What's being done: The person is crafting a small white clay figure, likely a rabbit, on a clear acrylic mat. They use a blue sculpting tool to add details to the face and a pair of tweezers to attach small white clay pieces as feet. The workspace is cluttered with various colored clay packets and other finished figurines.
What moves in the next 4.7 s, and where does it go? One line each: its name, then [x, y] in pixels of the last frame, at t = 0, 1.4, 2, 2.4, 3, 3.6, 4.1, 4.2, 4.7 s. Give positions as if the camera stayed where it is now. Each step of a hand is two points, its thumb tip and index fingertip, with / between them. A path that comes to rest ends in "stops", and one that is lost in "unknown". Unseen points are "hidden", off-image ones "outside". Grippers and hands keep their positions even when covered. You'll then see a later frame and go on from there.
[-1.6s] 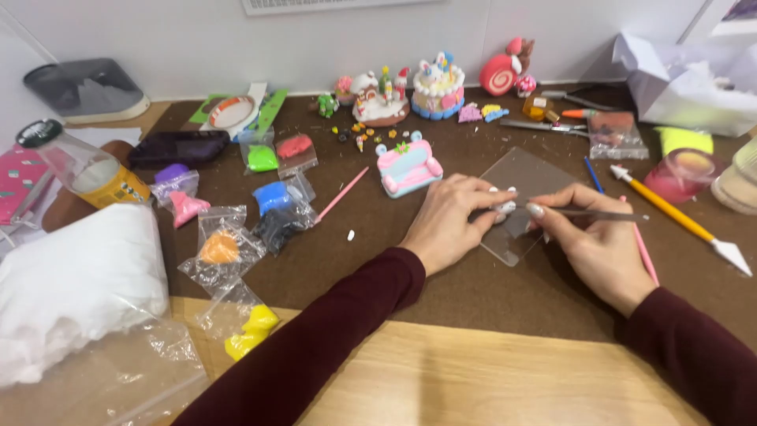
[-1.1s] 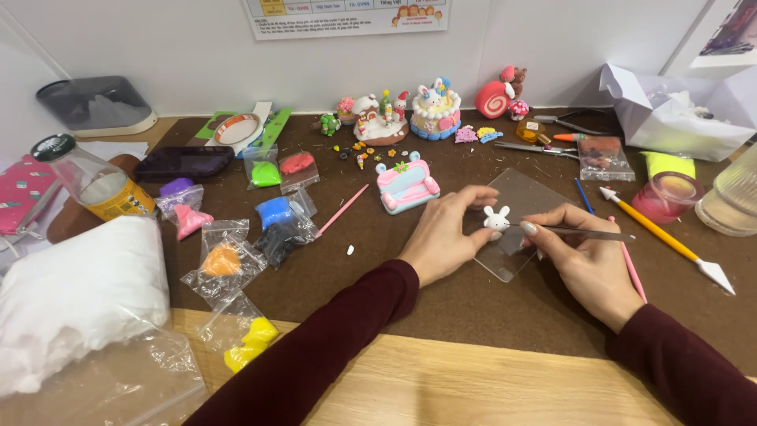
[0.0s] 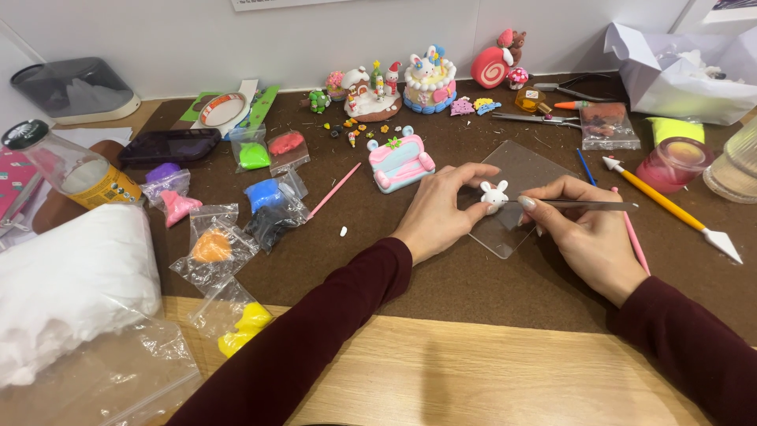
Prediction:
white clay rabbit figure: [494, 198] [494, 197] [494, 198] [493, 196] [493, 196] [494, 196] [482, 186] [480, 181] [475, 177]
metal tweezers: [575, 205] [577, 204] [578, 204] [564, 210] [555, 212] [559, 212] [578, 214] [574, 222] [576, 242]
left hand: [494, 208]/[498, 172] [494, 208]/[498, 173] [492, 208]/[496, 173] [494, 209]/[495, 173] [494, 210]/[497, 176] [496, 210]/[497, 176] [486, 201]/[484, 166] [485, 196]/[481, 162] [475, 196]/[469, 166]
right hand: [523, 200]/[523, 205] [524, 199]/[524, 206] [525, 197]/[527, 207] [521, 204]/[523, 206] [518, 206]/[519, 206] [522, 204]/[521, 205] [557, 186]/[549, 181] [603, 197]/[571, 180] [648, 184]/[646, 182]

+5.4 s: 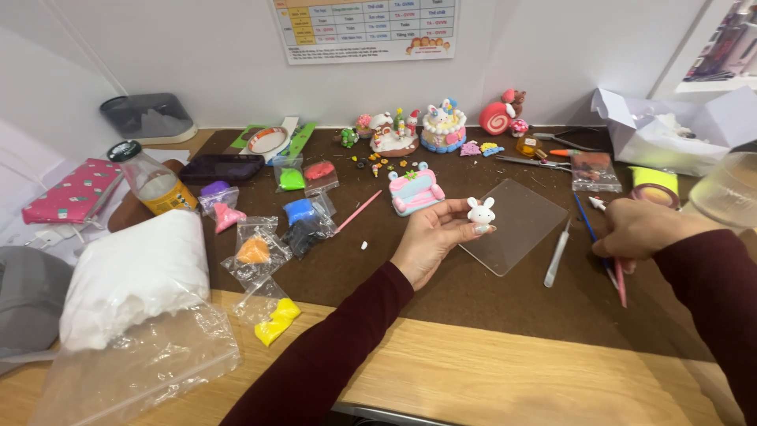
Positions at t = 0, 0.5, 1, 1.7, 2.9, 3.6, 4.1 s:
white clay rabbit figure: [481, 214] [482, 211] [479, 208] [473, 207] [496, 220] stops
thin blue paintbrush tool: [594, 237] [595, 166] [583, 168] [557, 225] [590, 206] [585, 209] [581, 214]
left hand: [482, 231]/[478, 205] [485, 229]/[477, 203] [480, 225]/[473, 199] [474, 223]/[470, 200] [499, 237]/[495, 212] stops
right hand: [600, 251]/[631, 270] [564, 193]/[565, 178] [585, 183]/[569, 153] [541, 245]/[547, 259] [551, 201]/[552, 214] [548, 205]/[551, 218] [543, 207]/[545, 221]

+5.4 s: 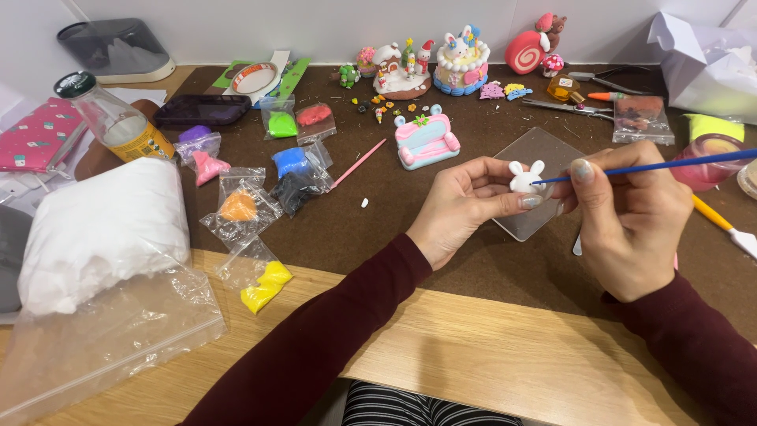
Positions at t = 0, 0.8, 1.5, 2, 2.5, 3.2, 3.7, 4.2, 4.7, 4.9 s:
thin blue paintbrush tool: [656, 166] [656, 169] [656, 168] [669, 156] [660, 160] [662, 161] [660, 162] [655, 171] stops
right hand: [584, 158]/[585, 175] [585, 160]/[586, 177] [582, 160]/[583, 177] [608, 144]/[608, 168] [591, 153]/[592, 175] [590, 155]/[590, 175] [593, 154]/[593, 173] [579, 165]/[579, 182] [583, 160]/[584, 177] [576, 164]/[577, 181]

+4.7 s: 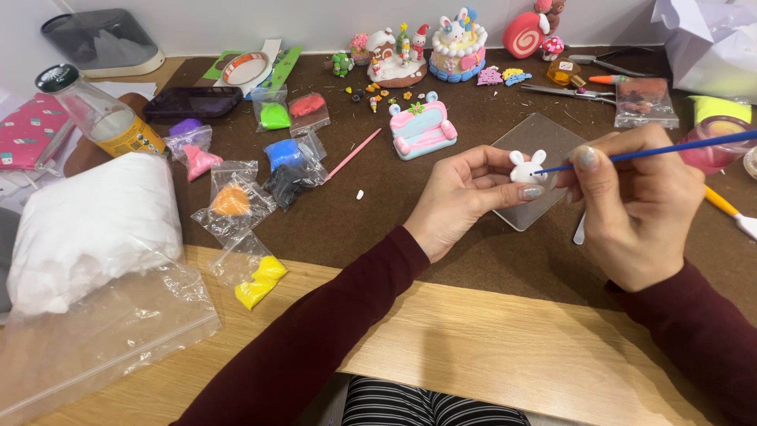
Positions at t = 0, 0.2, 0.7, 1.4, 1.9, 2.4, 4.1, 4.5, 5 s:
white clay rabbit figure: [528, 169] [528, 169] [528, 170] [525, 170] [522, 171] [522, 173] [515, 180] stops
thin blue paintbrush tool: [662, 150] [658, 152] [658, 152] [701, 128] outside outside [562, 164] stops
small bag of pink clay: [198, 157] [198, 157] [198, 157] [198, 157] [198, 157] [198, 157] hidden [453, 153] [582, 196]
left hand: [529, 194]/[524, 164] [530, 193]/[524, 163] [531, 193]/[525, 164] [528, 194]/[522, 162] [519, 187]/[524, 147] [520, 185]/[522, 148] [205, 135]/[204, 132] [431, 154]/[459, 146] [539, 200]/[571, 182]
right hand: [586, 144]/[587, 163] [578, 149]/[579, 167] [581, 148]/[582, 166] [641, 114]/[639, 141] [625, 110]/[624, 130] [668, 88]/[664, 105] [614, 134]/[620, 140] [638, 150]/[634, 154] [585, 186]/[573, 209]

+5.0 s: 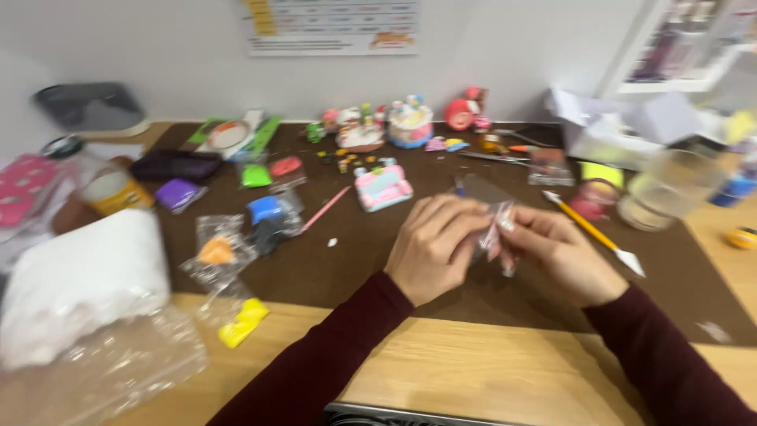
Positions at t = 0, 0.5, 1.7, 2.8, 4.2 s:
small bag of pink clay: [493, 232] [435, 220] [450, 236] [448, 205] [446, 203]
left hand: [470, 236]/[488, 222] [444, 201]/[444, 213] [458, 211]/[453, 231] [441, 195]/[450, 196] [442, 194]/[450, 206]
right hand: [502, 225]/[497, 242] [447, 214]/[452, 230] [457, 219]/[465, 239] [477, 203]/[475, 197] [466, 215]/[465, 207]

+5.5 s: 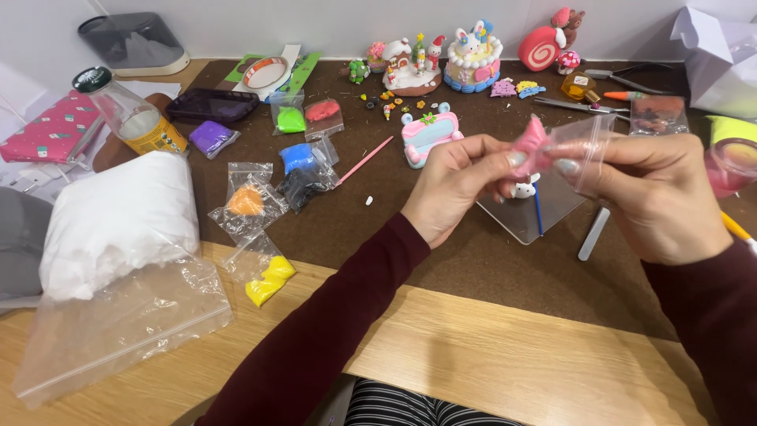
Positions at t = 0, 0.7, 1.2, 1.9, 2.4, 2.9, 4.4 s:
small bag of pink clay: [556, 151] [546, 153] [545, 160] [545, 148] [507, 128] [526, 137] [504, 240]
left hand: [518, 159]/[521, 165] [521, 157]/[510, 171] [522, 165]/[506, 181] [513, 150]/[507, 162] [476, 130]/[467, 151] [497, 141]/[490, 150] [508, 202]/[496, 212]
right hand: [560, 171]/[551, 146] [546, 169]/[549, 170] [544, 174]/[545, 180] [566, 163]/[563, 159] [587, 173]/[585, 176] [608, 142]/[582, 160] [530, 210]/[527, 218]

